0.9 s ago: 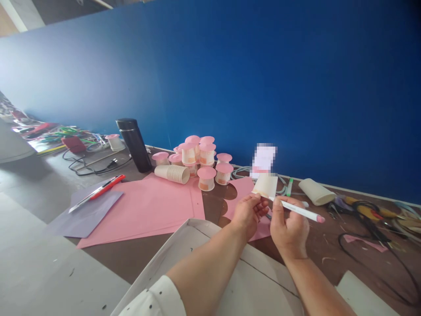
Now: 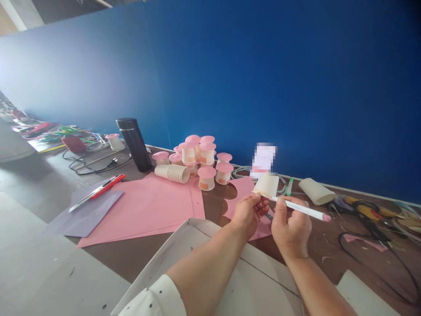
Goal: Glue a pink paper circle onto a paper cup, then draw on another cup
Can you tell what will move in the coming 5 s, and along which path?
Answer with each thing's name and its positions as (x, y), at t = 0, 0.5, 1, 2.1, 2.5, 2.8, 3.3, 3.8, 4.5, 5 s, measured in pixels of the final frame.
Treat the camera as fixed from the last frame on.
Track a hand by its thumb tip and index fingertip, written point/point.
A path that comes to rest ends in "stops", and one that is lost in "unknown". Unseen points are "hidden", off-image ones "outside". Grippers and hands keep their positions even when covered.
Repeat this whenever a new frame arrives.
left hand: (260, 193)/(262, 195) (260, 194)/(261, 195) (260, 194)/(264, 196) (257, 193)/(259, 194) (256, 191)/(259, 192) (262, 193)/(265, 195) (270, 194)/(270, 200) stops

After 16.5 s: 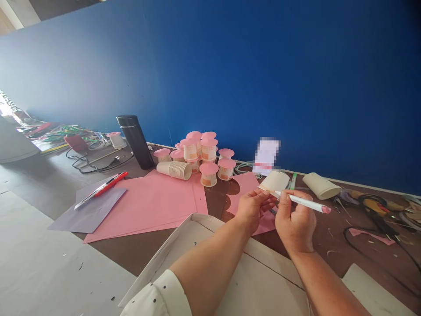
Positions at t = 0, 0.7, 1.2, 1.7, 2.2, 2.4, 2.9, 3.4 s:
white marker with pink end: (303, 201) (306, 202) (308, 202) (306, 202) (303, 201) (298, 200) (297, 199) (311, 204)

